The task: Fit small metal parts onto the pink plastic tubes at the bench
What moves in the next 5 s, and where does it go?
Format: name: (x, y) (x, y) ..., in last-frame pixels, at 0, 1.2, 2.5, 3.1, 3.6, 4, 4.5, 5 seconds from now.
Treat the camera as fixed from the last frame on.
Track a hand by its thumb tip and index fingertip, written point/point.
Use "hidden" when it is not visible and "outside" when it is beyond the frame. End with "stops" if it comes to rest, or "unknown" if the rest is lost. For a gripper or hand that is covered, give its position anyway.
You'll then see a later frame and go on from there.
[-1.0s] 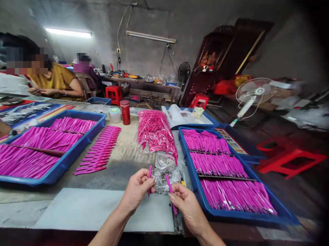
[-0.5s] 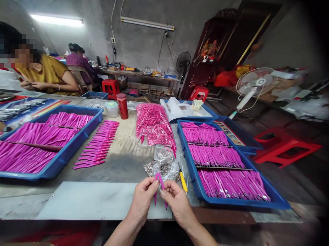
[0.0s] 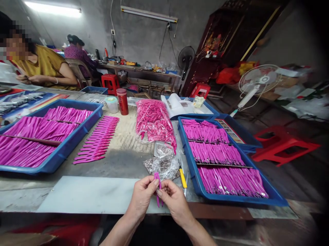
pink plastic tube: (156, 187) (157, 190) (159, 186) (147, 169) (146, 168) (147, 169) (151, 177) (156, 184)
pink plastic tube: (160, 189) (158, 193) (161, 186) (148, 169) (147, 169) (147, 169) (152, 178) (157, 185)
glossy dark pink plastic tip: hidden hidden hidden hidden hidden (145, 145) (163, 173) (167, 183)
left hand: (160, 180)/(160, 186) (159, 182)/(160, 190) (161, 188)/(164, 188) (145, 171)/(145, 172) (144, 170)/(145, 172) (144, 171)/(145, 172) (149, 180)/(150, 179) (154, 188)/(154, 185)
right hand: (157, 189)/(159, 192) (157, 190)/(160, 197) (162, 180)/(166, 190) (148, 144)/(148, 147) (142, 137)/(144, 138) (146, 146)/(145, 147) (163, 175)/(159, 173) (168, 185)/(163, 183)

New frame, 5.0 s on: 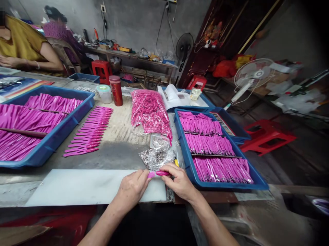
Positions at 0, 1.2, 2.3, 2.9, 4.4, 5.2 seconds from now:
pink plastic tube: (151, 175) (152, 183) (150, 173) (150, 173) (149, 174) hidden
glossy dark pink plastic tip: (162, 174) (158, 183) (155, 173) (154, 173) (154, 173) (151, 174)
left hand: (150, 178)/(149, 175) (152, 185)/(151, 186) (150, 177)/(149, 175) stops
right hand: (163, 175)/(158, 173) (159, 184)/(154, 184) (165, 165)/(160, 162) (161, 158)/(160, 161) (161, 157)/(163, 163) (154, 171)/(157, 178)

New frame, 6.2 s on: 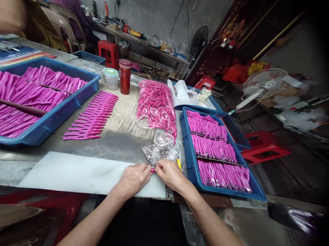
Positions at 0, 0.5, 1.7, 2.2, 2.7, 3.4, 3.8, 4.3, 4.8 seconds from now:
right hand: (157, 167)/(158, 172) (165, 154)/(164, 157) (159, 168)/(157, 173) (159, 170)/(157, 175) (158, 170)/(156, 176) stops

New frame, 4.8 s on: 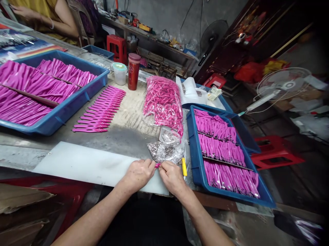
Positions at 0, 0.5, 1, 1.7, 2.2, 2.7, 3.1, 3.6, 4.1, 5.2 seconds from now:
right hand: (162, 166)/(161, 175) (161, 167)/(161, 173) (162, 170)/(160, 174) (155, 172)/(154, 177) (158, 168)/(157, 173) (160, 163)/(157, 166) (159, 162)/(157, 165) (159, 162)/(156, 165) (161, 164)/(160, 168) (156, 164)/(155, 169)

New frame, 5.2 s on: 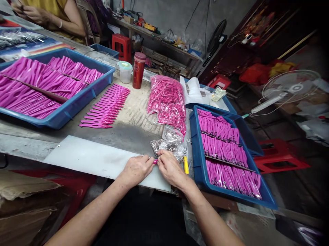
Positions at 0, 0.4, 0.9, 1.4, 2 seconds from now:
right hand: (159, 160)/(158, 165) (159, 161)/(157, 165) (158, 162)/(156, 165) (164, 159)/(161, 159) (157, 162)/(157, 169)

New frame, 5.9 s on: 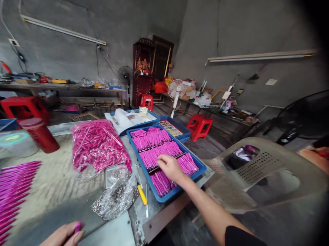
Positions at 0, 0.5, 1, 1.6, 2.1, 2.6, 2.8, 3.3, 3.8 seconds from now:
pink plastic tube: hidden hidden (96, 237) (106, 233) (105, 238) (110, 237) (111, 237) (109, 234) (105, 227)
pink plastic tube: hidden hidden hidden (115, 235) (115, 235) (114, 239) (114, 240) (113, 236) (108, 231)
right hand: (160, 162)/(156, 163) (168, 153)/(167, 153) (153, 167)/(153, 166) (110, 243)/(119, 239) (111, 239)/(117, 243) (112, 239)/(120, 244) (112, 240)/(120, 245) (109, 238)/(118, 240) (106, 230)/(114, 233)

